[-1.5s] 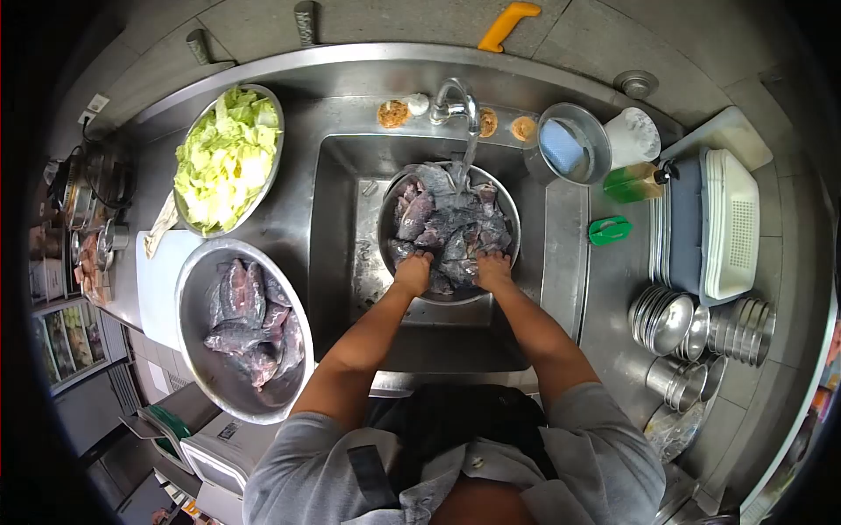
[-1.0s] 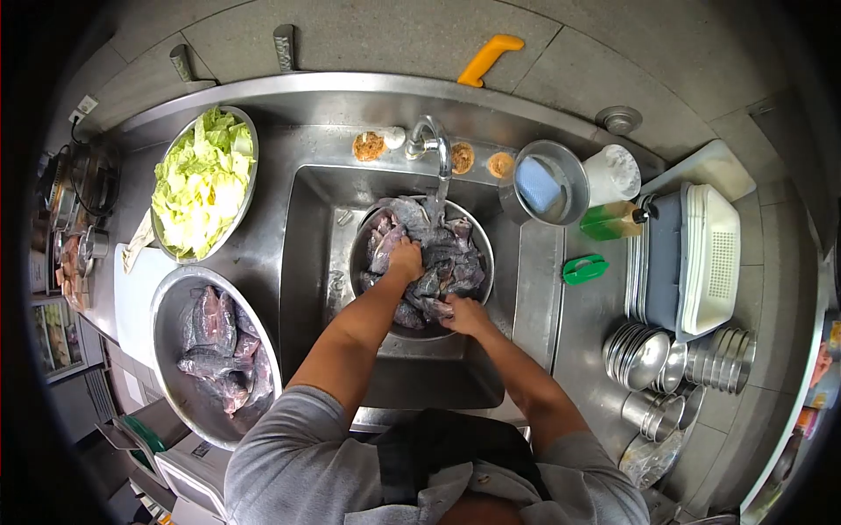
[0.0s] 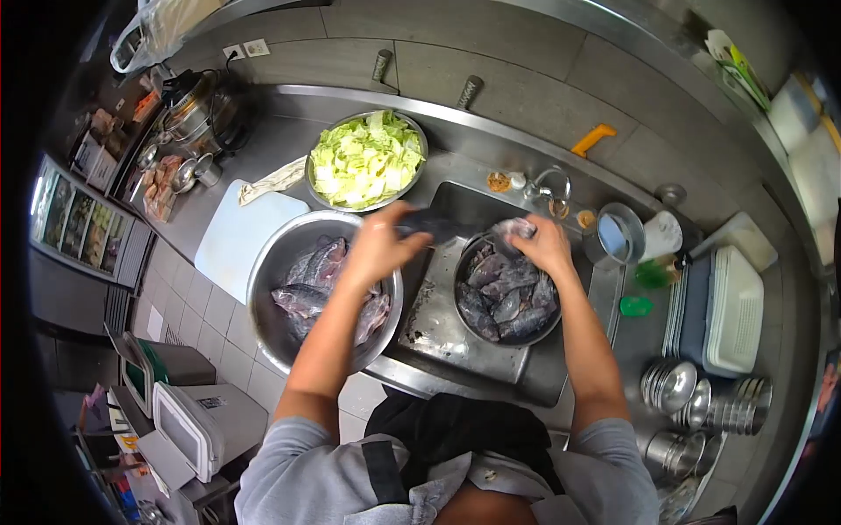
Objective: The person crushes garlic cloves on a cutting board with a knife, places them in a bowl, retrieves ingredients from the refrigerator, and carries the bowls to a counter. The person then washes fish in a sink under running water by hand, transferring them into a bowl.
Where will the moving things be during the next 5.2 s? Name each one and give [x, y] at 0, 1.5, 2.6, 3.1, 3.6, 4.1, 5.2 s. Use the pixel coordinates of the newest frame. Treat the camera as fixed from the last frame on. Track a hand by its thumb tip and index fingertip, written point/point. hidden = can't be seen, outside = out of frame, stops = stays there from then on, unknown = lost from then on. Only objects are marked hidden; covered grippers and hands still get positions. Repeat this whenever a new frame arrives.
whole gray fish: [431, 227] [294, 278] hidden hidden hidden hidden hidden
whole gray fish: [510, 234] [319, 269] hidden hidden hidden hidden hidden
whole gray fish: hidden [512, 290] [408, 236] [342, 276] [326, 290] stops
whole gray fish: hidden [512, 309] [551, 254] hidden hidden hidden hidden
left hand: [426, 235]/[414, 209] [515, 279]/[510, 267] [345, 293]/[330, 274] [313, 322]/[303, 296] [480, 285]/[484, 271] [482, 311]/[488, 299] [514, 285]/[520, 271]
right hand: [509, 236]/[520, 225] [522, 311]/[526, 295] [554, 247]/[560, 240] [395, 225]/[397, 212] [548, 233]/[547, 226] [506, 302]/[504, 298] [556, 291]/[566, 287]

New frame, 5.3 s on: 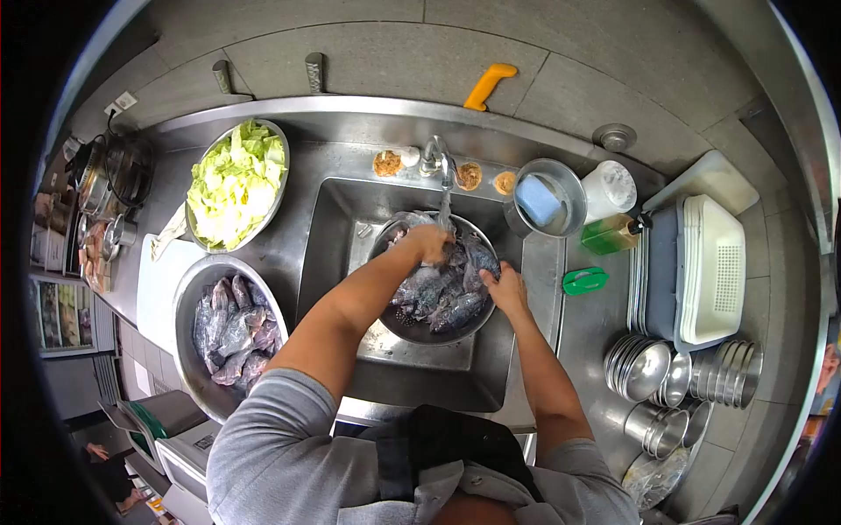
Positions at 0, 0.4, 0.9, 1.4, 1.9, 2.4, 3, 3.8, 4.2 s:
whole gray fish: [444, 247] [408, 237] [386, 276] [223, 315] [207, 337] [207, 337] [207, 337] hidden hidden
whole gray fish: [478, 259] [432, 241] [464, 301] [234, 327] [234, 327] [234, 327] [234, 327] hidden hidden
whole gray fish: hidden hidden hidden hidden hidden hidden [428, 243] [396, 280] [226, 305]
whole gray fish: hidden hidden hidden hidden hidden hidden [450, 271] [431, 255] [327, 290]
left hand: [441, 256]/[446, 240] [405, 265]/[399, 251] [354, 337]/[348, 309] [193, 379]/[160, 360] [398, 287]/[395, 267] [420, 249]/[417, 234] [435, 249]/[435, 245] [361, 345]/[351, 322] [194, 404]/[171, 387]
right hand: [481, 270]/[497, 264] [428, 232]/[442, 215] [469, 299]/[489, 278] [315, 299]/[322, 273] [444, 270]/[448, 261] [453, 256]/[454, 237] [455, 262]/[469, 250] [434, 258]/[449, 231] [366, 297]/[379, 270]

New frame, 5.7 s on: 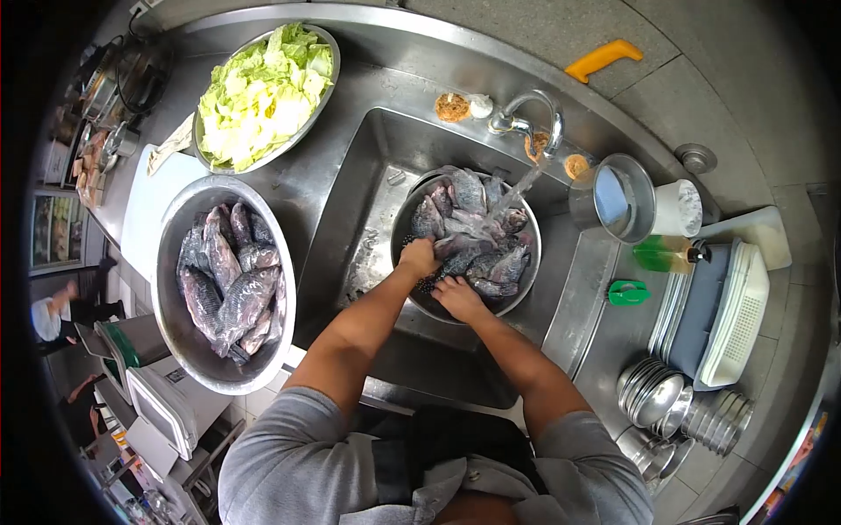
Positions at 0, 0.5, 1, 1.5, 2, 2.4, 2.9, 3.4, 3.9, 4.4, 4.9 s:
whole gray fish: [447, 247] [499, 216] [426, 228] [344, 236] [200, 269] [185, 241] stops
whole gray fish: hidden [453, 274] [481, 214] [485, 235] [237, 264] stops
whole gray fish: hidden hidden hidden hidden hidden hidden hidden hidden hidden [482, 230] [493, 206]
left hand: [436, 262]/[428, 245] [495, 221]/[494, 203] [425, 254]/[417, 234] [264, 349]/[239, 319] [169, 351]/[138, 337] [418, 262]/[412, 242] [435, 212]/[433, 197] [438, 205]/[433, 196] [433, 223]/[430, 212] [445, 240]/[448, 222] [459, 245]/[460, 225]
right hand: [442, 296]/[438, 291] [444, 296]/[444, 291] [480, 205]/[492, 193] [490, 230]/[509, 207] [444, 177]/[448, 161] [494, 178]/[489, 172] [481, 203]/[479, 198] [474, 210]/[474, 202] [458, 274]/[447, 265] [459, 265]/[456, 251] [491, 213]/[511, 196]

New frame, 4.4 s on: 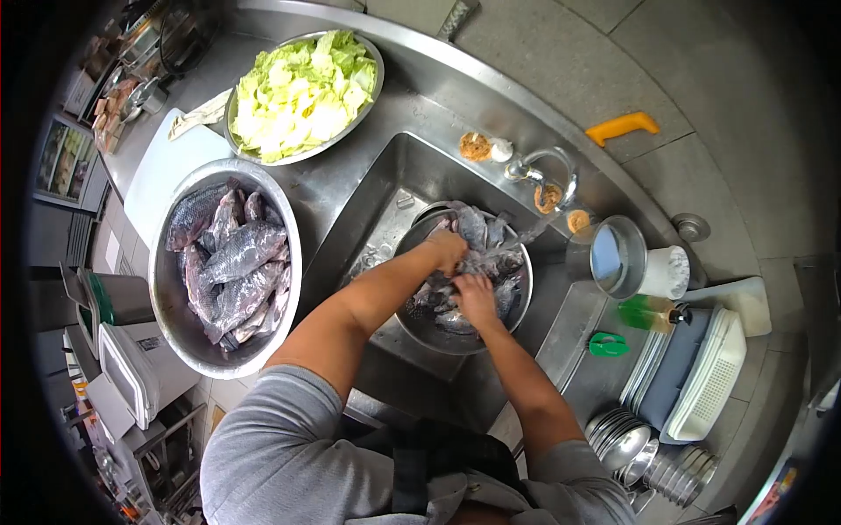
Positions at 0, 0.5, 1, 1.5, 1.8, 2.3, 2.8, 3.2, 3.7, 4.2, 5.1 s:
whole gray fish: [457, 252] [459, 252] [413, 263] [204, 219] [188, 246] [188, 246] [188, 246] [188, 246] hidden hidden hidden
whole gray fish: [478, 266] [495, 247] [504, 279] [227, 233] [227, 233] [227, 233] [227, 233] [227, 233] [227, 233] hidden hidden
whole gray fish: hidden hidden hidden hidden hidden hidden [476, 258] [432, 287] [203, 220] [208, 247] [208, 247]
whole gray fish: hidden hidden hidden hidden hidden hidden [482, 285] [500, 232] [374, 195] [247, 223] [247, 223]
left hand: [445, 270]/[450, 254] [458, 277]/[462, 259] [328, 337]/[313, 301] [160, 297]/[126, 266] [356, 329]/[351, 306] [477, 298]/[461, 287] [472, 255]/[462, 246] [410, 308]/[395, 288] [159, 283]/[153, 252] [336, 333]/[332, 316] [438, 307]/[424, 290]
right hand: [453, 295]/[453, 282] [495, 253]/[515, 240] [505, 290]/[527, 274] [376, 227]/[392, 210] [509, 226]/[505, 223] [481, 321]/[494, 290] [498, 298]/[507, 285] [498, 232]/[517, 226] [380, 237]/[406, 195] [508, 214]/[508, 206] [463, 289]/[481, 276]

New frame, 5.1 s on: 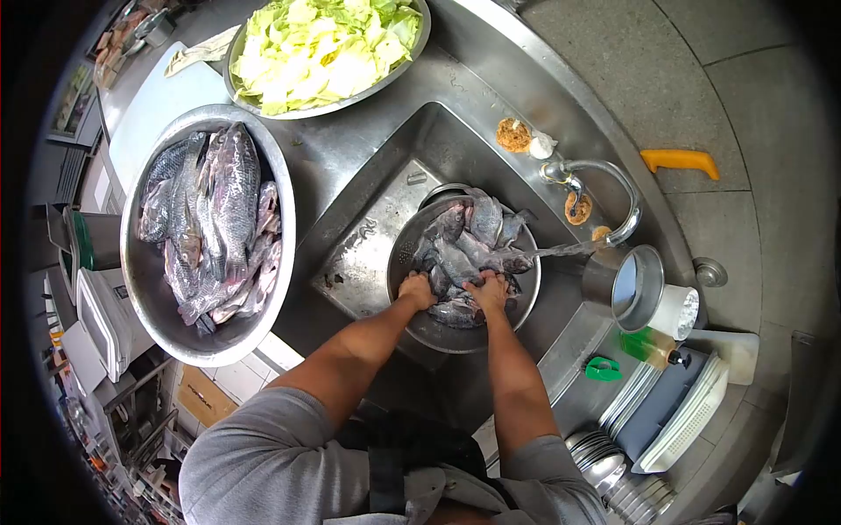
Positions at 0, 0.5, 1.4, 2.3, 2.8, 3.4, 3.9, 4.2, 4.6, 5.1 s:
whole gray fish: [436, 278] [445, 277] [438, 280] [203, 271] [203, 271] [203, 271] [203, 271] [203, 271] [203, 271] hidden
whole gray fish: [460, 265] [481, 251] [524, 338] [230, 194] [230, 194] [230, 194] [230, 194] [230, 194] [230, 194] hidden
whole gray fish: hidden hidden hidden hidden hidden [454, 245] [510, 256] [514, 251] [432, 287] [199, 202]
whole gray fish: hidden hidden hidden hidden hidden [469, 270] [481, 282] [493, 284] [494, 270] [240, 246]
left hand: [436, 298]/[423, 276] [442, 292]/[430, 273] [392, 372]/[400, 337] [391, 318]/[396, 293] [454, 241]/[464, 229] [437, 238]/[437, 229] [495, 255]/[494, 250] [503, 264]/[503, 256] [388, 367]/[388, 338] [144, 304]/[108, 252]
right hand: [465, 283]/[485, 271] [475, 254]/[492, 244] [537, 369]/[553, 361] [526, 242]/[524, 237] [487, 263]/[499, 249] [482, 277]/[489, 259] [479, 288]/[487, 269] [483, 283]/[496, 276] [503, 268]/[515, 275] [440, 340]/[443, 277]

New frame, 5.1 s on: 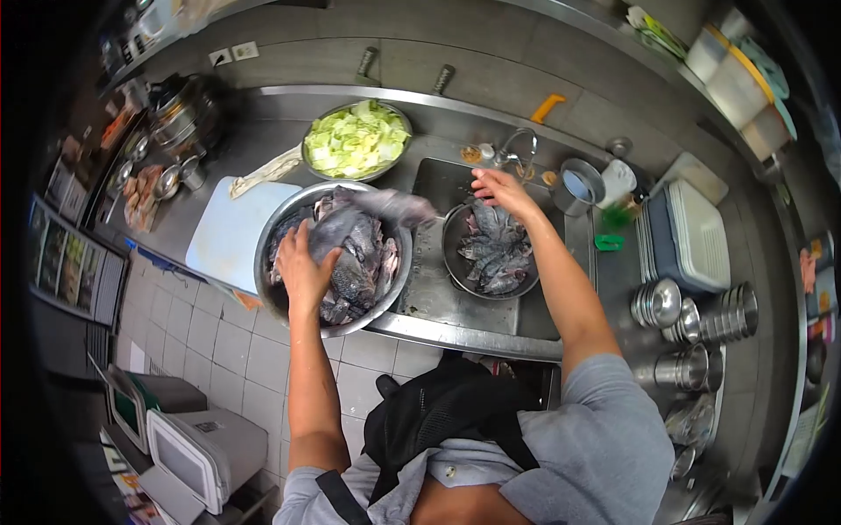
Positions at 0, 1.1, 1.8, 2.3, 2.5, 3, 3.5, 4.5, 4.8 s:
whole gray fish: [328, 234] [350, 223] [350, 223] [350, 223] [350, 223] hidden hidden hidden hidden
whole gray fish: [392, 206] [375, 245] [375, 245] [375, 245] [375, 245] hidden hidden hidden hidden
whole gray fish: hidden [502, 235] [492, 229] [486, 233] [448, 212] [319, 244] hidden hidden hidden
whole gray fish: hidden [494, 281] [508, 206] [540, 232] [536, 210] [372, 205] hidden hidden hidden
whole gray fish: hidden hidden hidden hidden hidden hidden [497, 221] [508, 215] [466, 228]
whole gray fish: hidden hidden hidden hidden hidden hidden [496, 263] [497, 259] [501, 213]
left hand: [335, 251]/[308, 221] [495, 237]/[497, 230] [490, 241]/[491, 229] [487, 247]/[476, 229] [458, 220]/[440, 199] [302, 289]/[314, 260] [481, 230]/[486, 222] [497, 216]/[497, 212] [473, 231]/[462, 222]
right hand: [484, 165]/[476, 169] [501, 283]/[508, 275] [510, 206]/[518, 201] [543, 228]/[548, 228] [550, 207]/[549, 210] [493, 208]/[490, 211] [499, 279]/[495, 278] [497, 276]/[499, 268] [496, 213]/[505, 215]

